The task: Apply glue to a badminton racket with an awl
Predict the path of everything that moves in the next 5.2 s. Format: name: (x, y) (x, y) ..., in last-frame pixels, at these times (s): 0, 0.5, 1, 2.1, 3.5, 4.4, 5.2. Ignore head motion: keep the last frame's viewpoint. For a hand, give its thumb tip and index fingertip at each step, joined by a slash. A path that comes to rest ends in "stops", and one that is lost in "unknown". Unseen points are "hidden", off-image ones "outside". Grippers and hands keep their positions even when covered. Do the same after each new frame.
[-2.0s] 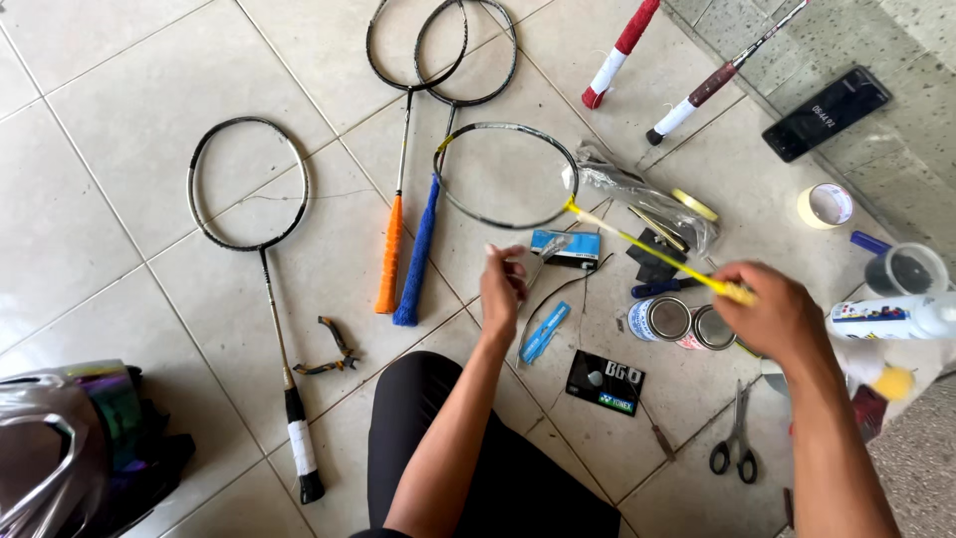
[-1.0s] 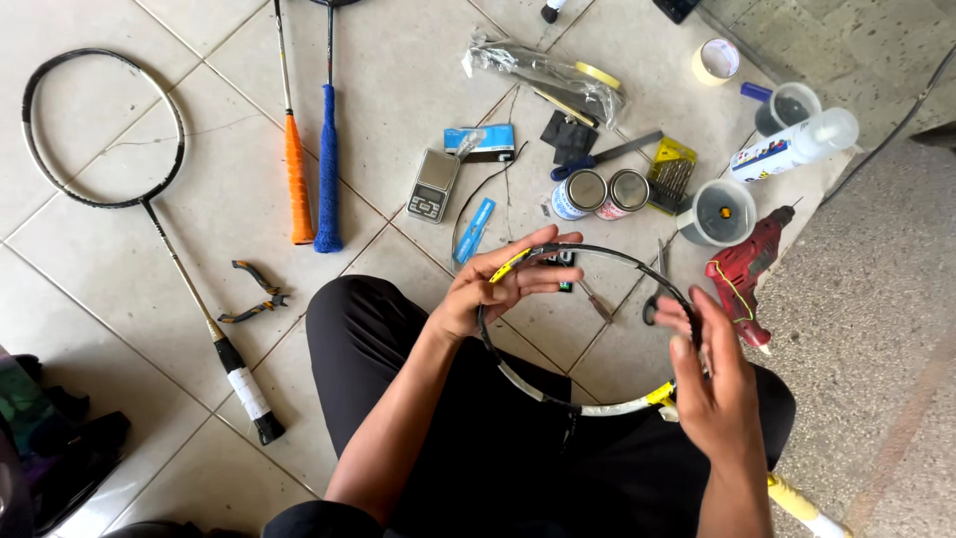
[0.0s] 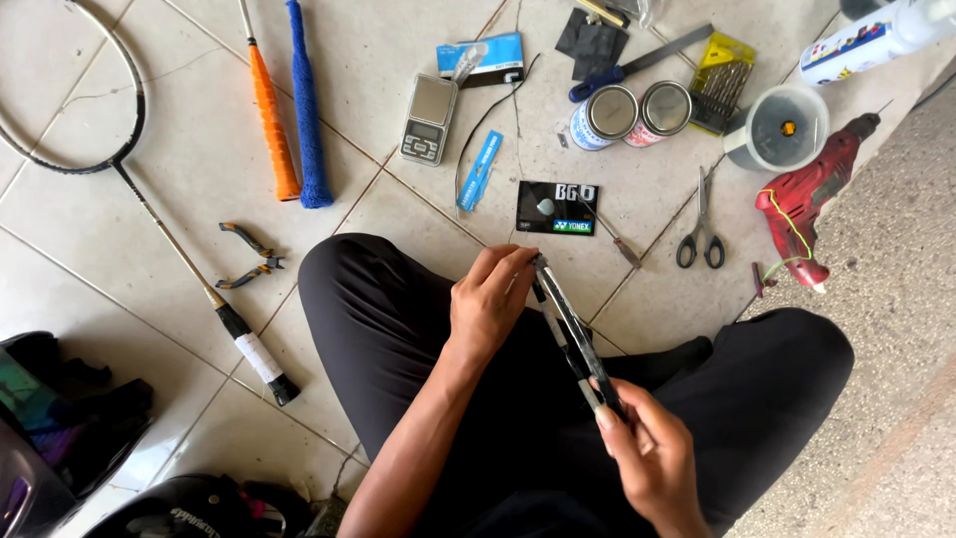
yellow and black badminton racket: (580, 341) (601, 385) (608, 368) (607, 318) (614, 324) stops
clear-handled awl: (618, 244) (618, 244) (618, 244) (599, 213) (604, 216) (603, 218) (614, 219)
left hand: (529, 262)/(533, 251) (545, 265)/(543, 242) (539, 254)/(545, 244) (546, 236)/(548, 231) (545, 242)/(544, 238) stops
right hand: (603, 416)/(593, 382) (567, 302)/(566, 281) (568, 299)/(570, 268) (600, 212)/(592, 209) (603, 214)/(593, 210) (596, 215)/(591, 213) (608, 217)/(599, 208)

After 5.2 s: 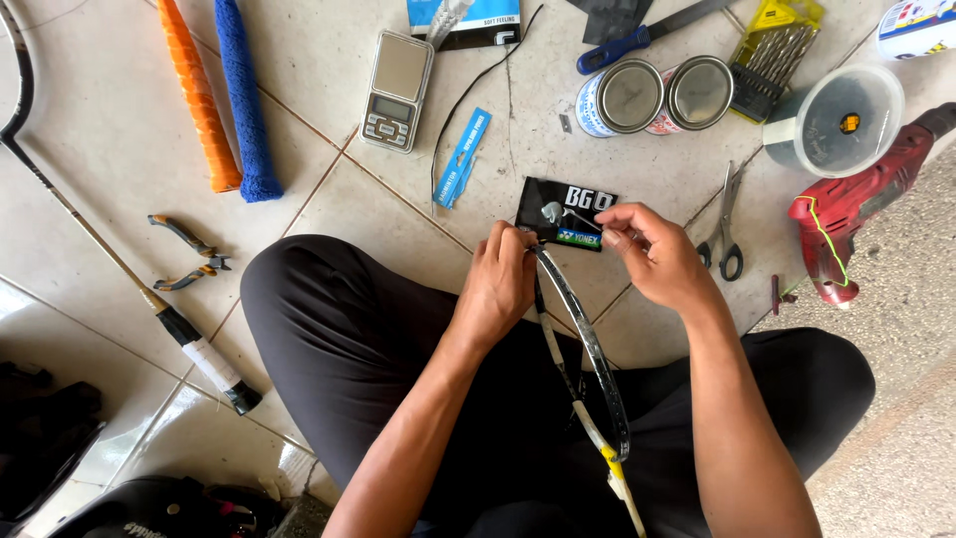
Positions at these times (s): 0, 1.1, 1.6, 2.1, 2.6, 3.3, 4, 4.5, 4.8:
yellow and black badminton racket: (600, 365) (589, 392) (584, 415) (608, 388) (595, 379) (593, 373) (598, 371) (579, 380) (594, 370)
clear-handled awl: (615, 233) (703, 304) (701, 297) (668, 288) (646, 302) (602, 267) (603, 264) (604, 264) (621, 270)
left hand: (531, 254)/(529, 252) (540, 269)/(550, 263) (510, 296)/(522, 282) (519, 283)/(524, 281) (516, 287)/(523, 285) (515, 289)/(525, 283) (527, 284)/(530, 276) (527, 282)/(535, 275) (534, 285)/(537, 283)
right hand: (609, 231)/(599, 219) (647, 285)/(657, 275) (657, 276)/(669, 277) (635, 273)/(647, 274) (585, 286)/(612, 292) (553, 256)/(571, 263) (560, 247)/(582, 261) (563, 245)/(583, 262) (568, 254)/(589, 269)

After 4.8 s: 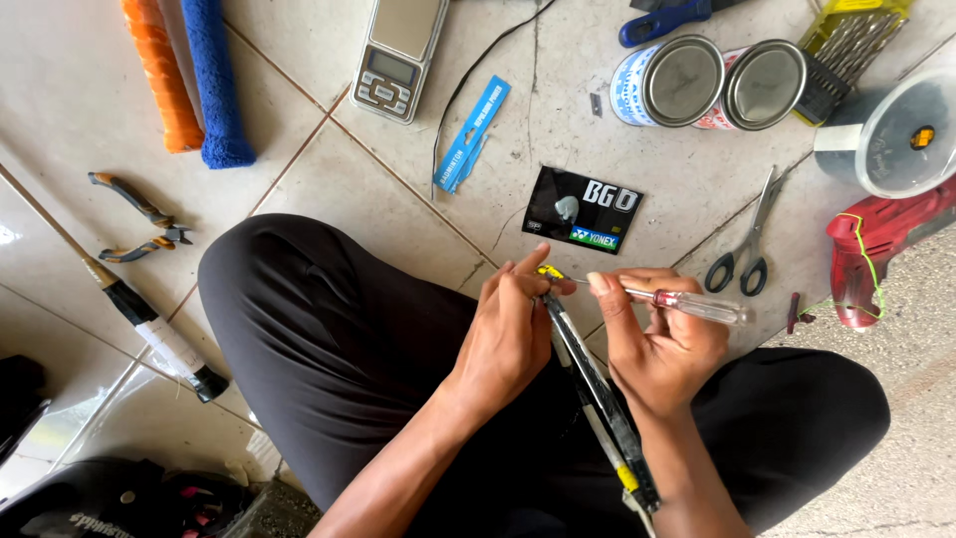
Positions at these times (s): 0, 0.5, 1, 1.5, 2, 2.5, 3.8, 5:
yellow and black badminton racket: (606, 403) (611, 405) (623, 403) (616, 404) (615, 400) (612, 404) (644, 418) (641, 425)
clear-handled awl: (654, 296) (625, 294) (641, 304) (653, 310) (635, 317) (609, 294) (624, 291) (658, 334)
left hand: (545, 296)/(550, 296) (522, 318)/(517, 319) (531, 314)/(528, 310) (530, 312)/(526, 311) (533, 310)/(525, 313) (531, 310)/(522, 313) (521, 343)/(514, 341) (526, 340)/(523, 342)
right hand: (592, 268)/(616, 289) (569, 286)/(592, 297) (572, 291)/(594, 299) (587, 301)/(613, 309) (569, 302)/(593, 305) (554, 279)/(571, 291) (566, 293)/(582, 300) (593, 324)/(620, 335)

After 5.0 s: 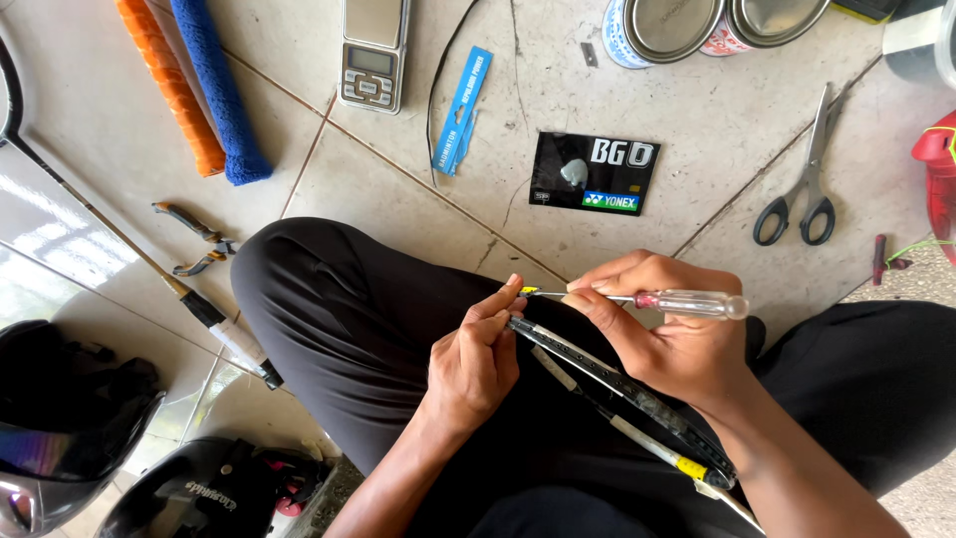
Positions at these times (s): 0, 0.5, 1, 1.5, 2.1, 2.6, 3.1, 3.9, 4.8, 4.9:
clear-handled awl: (641, 300) (601, 284) (658, 300) (645, 287) (609, 292) (634, 288) (610, 280) (640, 287) (654, 204) (652, 205)
right hand: (569, 295)/(600, 305) (540, 276)/(567, 289) (587, 289)/(620, 308) (580, 287)/(604, 299) (548, 292)/(564, 298) (559, 291)/(584, 300) (543, 286)/(566, 292) (573, 279)/(587, 283) (633, 202)/(624, 193) (634, 201)/(623, 198)

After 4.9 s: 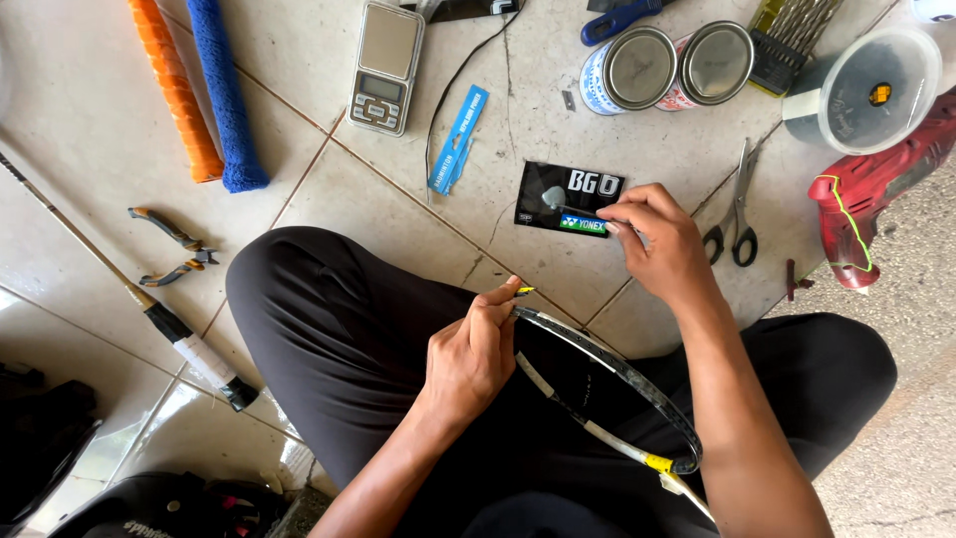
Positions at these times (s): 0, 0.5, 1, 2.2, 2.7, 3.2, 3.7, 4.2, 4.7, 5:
clear-handled awl: (624, 224) (621, 223) (617, 226) (678, 230) (624, 205) (642, 278) (639, 282) (623, 291) (605, 272) (620, 297)
right hand: (609, 221)/(600, 217) (607, 218)/(593, 214) (608, 220)/(594, 221) (641, 233)/(631, 213) (609, 208)/(608, 201) (588, 289)/(597, 282) (581, 286)/(593, 284) (569, 292)/(580, 291) (562, 277)/(574, 283) (566, 288)/(584, 295)

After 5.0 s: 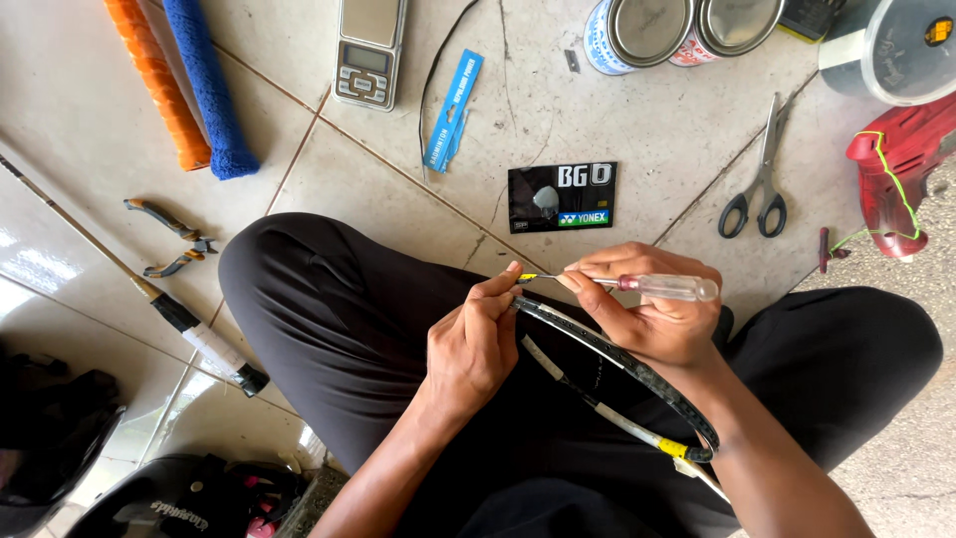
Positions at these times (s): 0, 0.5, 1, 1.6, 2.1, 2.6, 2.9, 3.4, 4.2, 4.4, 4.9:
clear-handled awl: (624, 282) (598, 270) (619, 292) (601, 280) (664, 279) (609, 278) (607, 264) (601, 276) (633, 237) (639, 236) (610, 292)
right hand: (565, 273)/(584, 281) (549, 266)/(564, 278) (562, 291)/(570, 295) (546, 284)/(556, 288) (599, 285)/(610, 285) (556, 281)/(568, 285) (550, 273)/(564, 276) (552, 273)/(568, 277) (579, 254)/(590, 262) (587, 253)/(595, 260) (560, 292)/(570, 295)

